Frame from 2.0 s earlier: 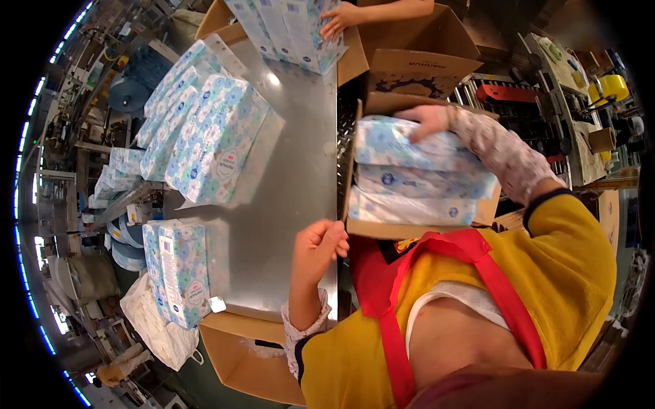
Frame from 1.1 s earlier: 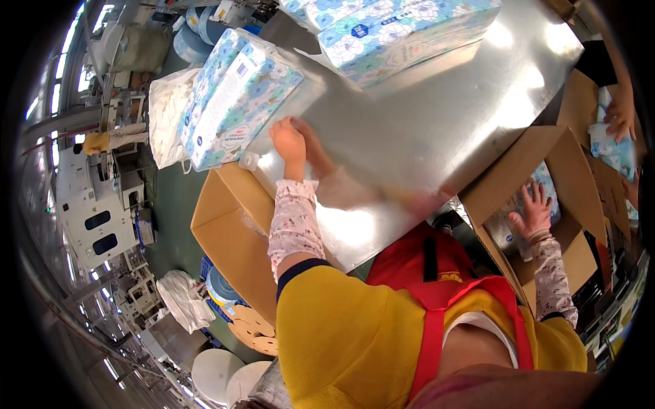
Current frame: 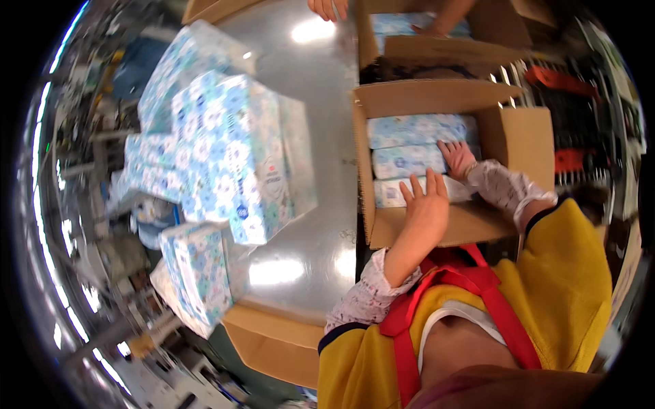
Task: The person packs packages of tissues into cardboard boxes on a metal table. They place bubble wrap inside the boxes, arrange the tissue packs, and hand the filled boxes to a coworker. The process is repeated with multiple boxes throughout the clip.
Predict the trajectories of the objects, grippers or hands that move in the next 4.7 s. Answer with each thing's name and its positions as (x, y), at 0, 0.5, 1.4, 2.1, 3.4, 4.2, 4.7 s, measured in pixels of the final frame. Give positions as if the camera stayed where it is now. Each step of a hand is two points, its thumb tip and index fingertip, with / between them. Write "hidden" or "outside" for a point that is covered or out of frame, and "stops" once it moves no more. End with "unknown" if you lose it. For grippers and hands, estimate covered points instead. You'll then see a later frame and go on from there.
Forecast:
brown printed cardboard box: (445, 158) (445, 158) (445, 158) (445, 158) (440, 165) (554, 107) (569, 130)
three blue floral tissue packs: (420, 160) (404, 184) (404, 184) hidden hidden hidden hidden
three blue floral tissue packs: (230, 153) (237, 149) (199, 104) (422, 186) hidden hidden hidden
left hand: (442, 197)/(432, 176) (200, 150)/(179, 156) (208, 205)/(190, 176) (411, 240)/(382, 201) (375, 176)/(340, 150) (520, 99)/(509, 80) (226, 224)/(189, 241)
right hand: (450, 168)/(440, 141) (307, 159)/(306, 137) (263, 29)/(242, 42) (390, 153)/(373, 125) (451, 186)/(466, 156) (555, 105)/(564, 96) (467, 227)/(471, 215)

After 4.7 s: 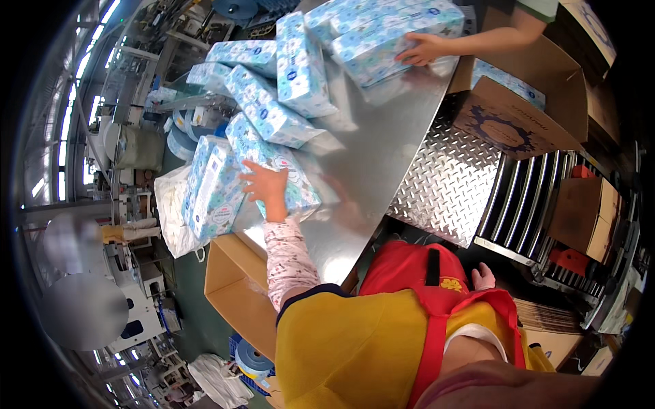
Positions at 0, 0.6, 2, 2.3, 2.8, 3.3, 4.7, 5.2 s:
blue floral tissue pack: (274, 169) (305, 211) hidden hidden hidden hidden hidden hidden
brown printed cardboard box: (527, 369) (527, 369) (527, 369) (519, 373) (514, 381) (555, 335) (487, 229) (480, 207)
left hand: (285, 167)/(242, 164) (299, 249)/(296, 224) (448, 54)/(431, 38) (483, 195)/(493, 179) (459, 206)/(469, 197) (528, 264)/(540, 252) (465, 190)/(463, 172) (447, 186)/(443, 134)
right hand: (473, 270)/(480, 263) (431, 203)/(431, 190) (489, 303)/(491, 299) (504, 327)/(513, 327) (520, 332)/(526, 331) unknown

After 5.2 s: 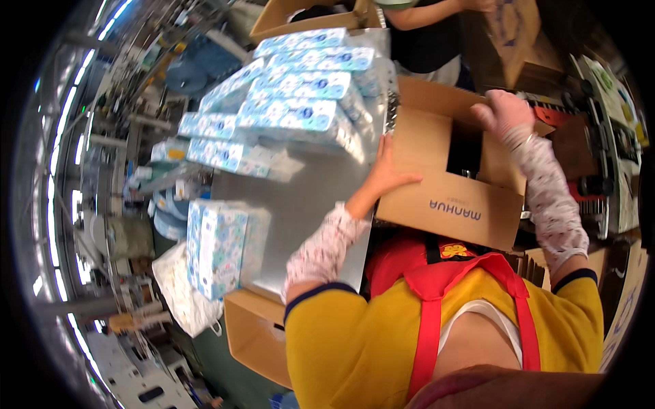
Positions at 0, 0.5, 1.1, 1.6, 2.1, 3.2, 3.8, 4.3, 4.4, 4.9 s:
brown printed cardboard box: (455, 174) (428, 182) (468, 181) (444, 175) (406, 167) stops
three blue floral tissue packs: hidden hidden hidden hidden hidden (314, 208) (314, 199) (262, 182) stops
floral tissue pack with yellow tape: hidden hidden (190, 141) (190, 141) (190, 141) (168, 205) hidden hidden hidden hidden
left hand: (422, 170)/(403, 128) (355, 157)/(342, 152) (415, 157)/(398, 131) (383, 147)/(372, 121) (286, 170)/(274, 167) (160, 212)/(163, 206) (303, 237)/(306, 228) (290, 236)/(281, 222) (287, 236)/(284, 225) (282, 235)/(281, 223)
right hand: (488, 108)/(496, 96) (511, 169)/(510, 174) (483, 175)/(497, 145) (514, 179)/(514, 170) (317, 130)/(303, 99) (280, 127)/(272, 98) (322, 154)/(323, 155) (323, 152)/(301, 141) (326, 160)/(306, 146) (327, 167)/(311, 150)

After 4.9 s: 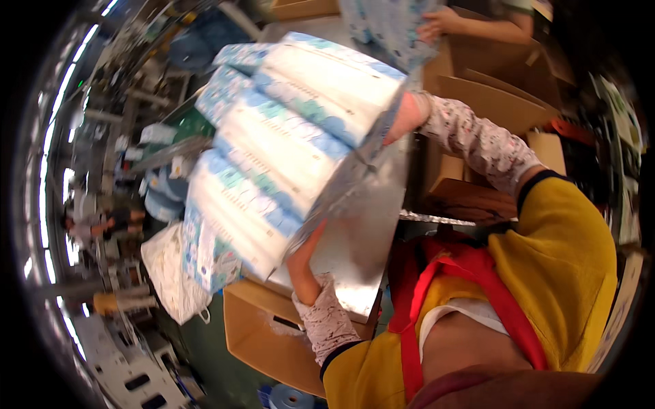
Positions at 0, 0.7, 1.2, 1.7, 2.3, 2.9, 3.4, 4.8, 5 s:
three blue floral tissue packs: (297, 148) (491, 193) (437, 189) (440, 179) (440, 187) (454, 194) hidden hidden hidden
bunch of clear plastic hooks: hidden hidden hidden hidden hidden hidden (292, 321) (293, 315) (261, 323)
left hand: (313, 221)/(310, 208) (450, 232)/(441, 219) (455, 245)/(429, 208) (462, 225)/(425, 193) (450, 203)/(417, 184) (460, 217)/(455, 209) (297, 333)/(299, 331) (277, 326)/(281, 312) (248, 338)/(250, 324)
right hand: (380, 142)/(361, 120) (514, 186)/(492, 150) (426, 162)/(426, 145) (442, 201)/(445, 211) (434, 226)/(437, 194) (451, 218)/(457, 215) (318, 311)/(319, 304) (279, 325)/(281, 311) (251, 334)/(248, 320)

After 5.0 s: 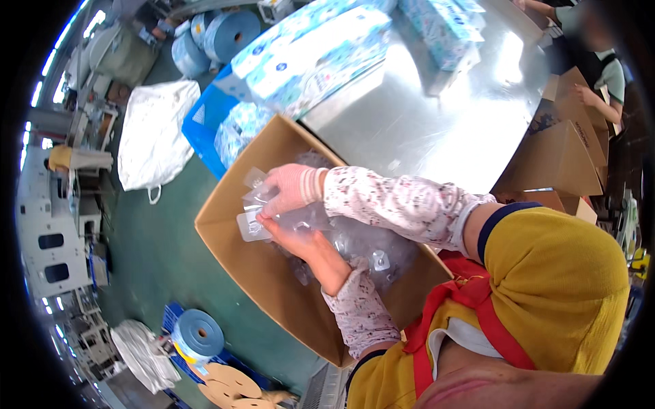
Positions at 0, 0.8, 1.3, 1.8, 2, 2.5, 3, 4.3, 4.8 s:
bunch of clear plastic hooks: (281, 210) (362, 124) stops
three blue floral tissue packs: hidden hidden hidden hidden hidden outside (463, 43) (468, 7) (521, 170)
left hand: (263, 217)/(269, 201) (346, 183)/(320, 180) (352, 212)/(336, 201) (454, 125)/(445, 105) (437, 91)/(425, 73) (445, 21)/(420, 1) (415, 8)/outside (451, 25)/(437, 11) (506, 150)/(499, 143)
right hand: (268, 214)/(267, 194) (430, 39)/(412, 46) (548, 190)/(549, 180) (546, 111)/(541, 101) (501, 50)/(496, 37) outside (529, 112)/(524, 113) (473, 54)/(482, 45) (529, 153)/(523, 128)

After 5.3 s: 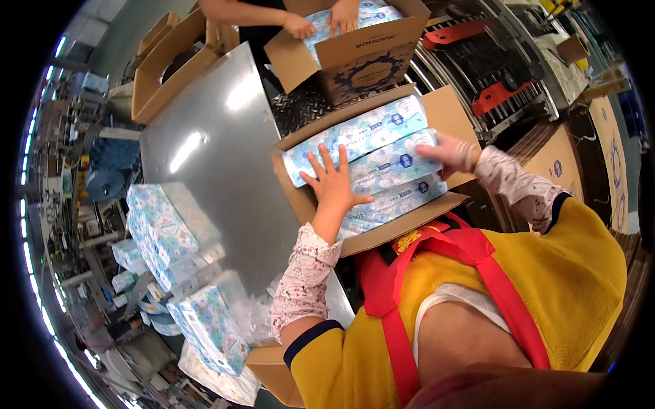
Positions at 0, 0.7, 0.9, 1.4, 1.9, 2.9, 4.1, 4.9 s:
brown printed cardboard box: (374, 169) (374, 164) (372, 170) (370, 161) (428, 113) (469, 59) (517, 60) (532, 76)
flat printed cardboard box: (553, 169) (553, 169) (553, 169) (553, 169) (553, 169) (553, 169) (553, 169) (569, 227)
left hand: (372, 202)/(338, 148) (323, 220)/(280, 202) (369, 252)/(350, 204) (319, 181)/(295, 173) (358, 171)/(337, 174) (390, 85)/(368, 83) (420, 49)/(402, 43) (482, 178)/(494, 152)
right hand: (414, 154)/(421, 144) (445, 118)/(457, 107) (398, 151)/(409, 132) (395, 177)/(398, 149) (406, 102)/(416, 85) (424, 54)/(429, 42) (473, 97)/(483, 88) (505, 195)/(515, 195)

